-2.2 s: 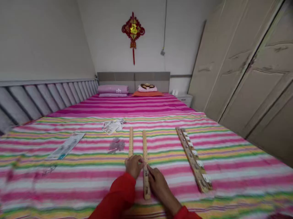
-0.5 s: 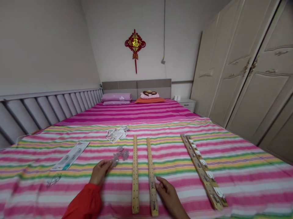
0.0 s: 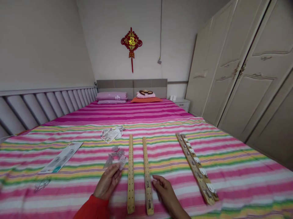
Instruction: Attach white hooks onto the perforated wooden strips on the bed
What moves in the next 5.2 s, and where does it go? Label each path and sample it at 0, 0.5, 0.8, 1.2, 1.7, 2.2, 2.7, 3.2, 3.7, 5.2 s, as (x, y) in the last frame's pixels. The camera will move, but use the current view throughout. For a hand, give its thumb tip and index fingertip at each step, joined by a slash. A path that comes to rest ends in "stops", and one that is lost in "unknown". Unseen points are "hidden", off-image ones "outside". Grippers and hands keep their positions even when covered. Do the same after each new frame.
clear adhesive hook: (121, 163) (146, 173) (149, 166) (148, 166) (147, 166) (147, 168) stops
left hand: (120, 166)/(118, 165) (145, 174)/(142, 173) (148, 164)/(147, 160) (147, 166)/(146, 161) (145, 169)/(146, 162) (142, 169)/(146, 163) (141, 171)/(146, 165) (141, 170)/(146, 164) (137, 171)/(146, 162) (120, 166)/(121, 163)
right hand: (153, 180)/(152, 178) (150, 172)/(149, 171) (151, 169)/(152, 171) stops

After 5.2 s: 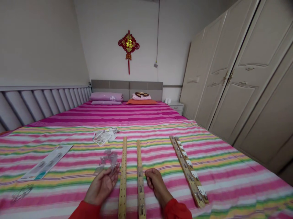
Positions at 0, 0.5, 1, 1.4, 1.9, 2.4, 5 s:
clear adhesive hook: (114, 167) (134, 169) (144, 175) (144, 173) (144, 169) (141, 162) (139, 163)
left hand: (112, 171)/(113, 167) (130, 173)/(128, 176) (131, 178)/(137, 175) (135, 179)/(139, 176) (141, 177)/(144, 176) (132, 165)/(135, 164) (131, 171)/(140, 165)
right hand: (147, 172)/(148, 173) (147, 170)/(147, 171) (153, 169)/(151, 176) (152, 175)/(151, 182) (148, 169)/(148, 174) (145, 159)/(147, 161) (140, 154)/(142, 157)

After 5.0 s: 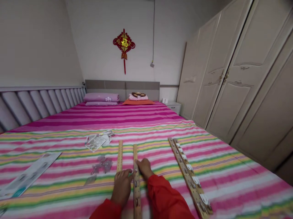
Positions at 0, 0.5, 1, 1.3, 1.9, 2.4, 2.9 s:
clear adhesive hook: (91, 180) (91, 180) (92, 178) (93, 176) (119, 172) (135, 159) (136, 155)
left hand: (128, 179)/(137, 172) (107, 183)/(108, 178) (91, 183)/(90, 182) (90, 180)/(88, 180) (116, 174)/(115, 172) (134, 158)/(131, 160) (136, 153)/(134, 155)
right hand: (137, 159)/(140, 163) (145, 169)/(147, 177) (146, 172)/(148, 177) (146, 173)/(148, 177) (142, 173)/(144, 179) (138, 158)/(140, 163) (139, 155)/(141, 159)

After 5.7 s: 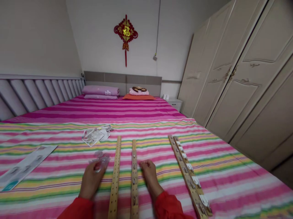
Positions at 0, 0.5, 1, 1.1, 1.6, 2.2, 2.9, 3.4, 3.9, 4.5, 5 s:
clear adhesive hook: (103, 162) (104, 163) (103, 166) (102, 169) (99, 177) (94, 179) (94, 179) (88, 176) (113, 175) (130, 178) (134, 163)
clear adhesive hook: hidden hidden (106, 164) (106, 168) (104, 175) (100, 177) (100, 176) (97, 180) (97, 179) stops
left hand: (107, 165)/(103, 162) (107, 163)/(101, 158) (101, 168)/(98, 169) (98, 171)/(96, 171) (95, 178)/(95, 177) (91, 180)/(89, 179) (89, 181)/(88, 180) (82, 180)/(80, 178) (109, 185)/(108, 183) (126, 190)/(127, 189) (130, 164)/(130, 155)
right hand: (142, 163)/(142, 165) (141, 166)/(141, 168) (141, 166)/(141, 168) (141, 166)/(142, 168) (129, 172)/(128, 172) (103, 197)/(99, 184) (101, 184)/(101, 172) (105, 182)/(101, 183) (125, 161)/(120, 170) (136, 164)/(132, 171) (138, 168)/(138, 168)

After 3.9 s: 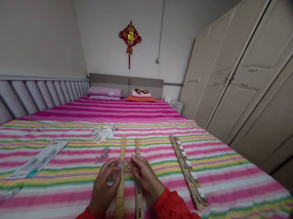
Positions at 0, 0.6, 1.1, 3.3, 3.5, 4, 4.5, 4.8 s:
clear adhesive hook: (123, 164) (137, 166) (140, 155) (138, 144) stops
left hand: (120, 172)/(119, 170) (134, 176)/(134, 175) (136, 156)/(135, 149) (137, 146)/(139, 143) (138, 146)/(139, 142) (138, 143)/(138, 140) (134, 156)/(131, 153) (137, 164)/(131, 161)
right hand: (132, 153)/(127, 161) (141, 156)/(138, 162) (143, 160)/(143, 161) (139, 146)/(141, 146) (139, 147)/(142, 147) (140, 144)/(142, 148) (145, 153)/(145, 156) (147, 162)/(145, 160)

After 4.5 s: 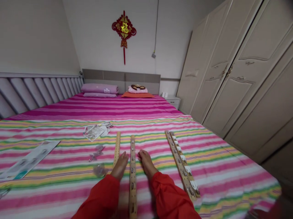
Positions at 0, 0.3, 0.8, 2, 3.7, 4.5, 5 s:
perforated wooden strip with clear hooks: (133, 173) (133, 173) (135, 187) (132, 194) stops
clear adhesive hook: (99, 170) (99, 170) (99, 170) (103, 172) (107, 167) (123, 171) (130, 178)
clear adhesive hook: hidden hidden hidden (98, 173) hidden (92, 174) (92, 174)
left hand: (129, 154)/(126, 151) (131, 162)/(126, 158) (133, 176)/(128, 169) (95, 173)/(96, 170) unknown
right hand: (139, 151)/(140, 153) (140, 160)/(140, 158) (138, 176)/(139, 169) (111, 174)/(107, 174) (113, 168)/(111, 172) (131, 173)/(129, 177) (139, 177)/(136, 179)

